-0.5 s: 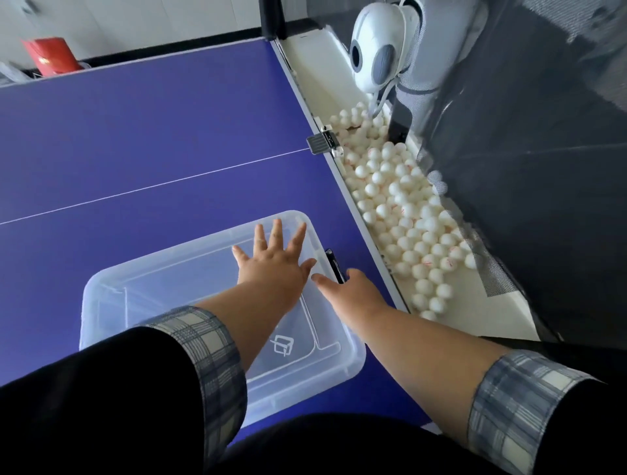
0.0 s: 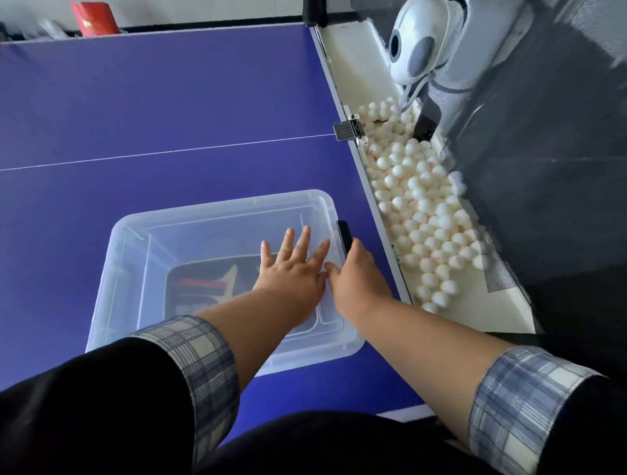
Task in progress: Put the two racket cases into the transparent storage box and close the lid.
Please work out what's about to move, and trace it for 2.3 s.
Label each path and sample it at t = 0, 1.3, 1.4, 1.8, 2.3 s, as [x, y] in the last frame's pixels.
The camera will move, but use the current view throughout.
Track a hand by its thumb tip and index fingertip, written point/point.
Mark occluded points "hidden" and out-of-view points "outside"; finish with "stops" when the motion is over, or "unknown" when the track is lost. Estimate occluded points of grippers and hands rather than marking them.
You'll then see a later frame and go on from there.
black storage box latch: [347, 240] [336, 259] stops
black storage box latch: hidden [87, 294] [93, 285] [100, 275] [98, 276]
left hand: [328, 266]/[326, 235] [111, 292]/[113, 301] [123, 299]/[110, 288] [121, 298]/[110, 290] [127, 305]/[91, 277]
right hand: [328, 259]/[357, 236] [116, 286]/[137, 255] [121, 281]/[140, 255] [116, 284]/[140, 250] [127, 263]/[153, 239]

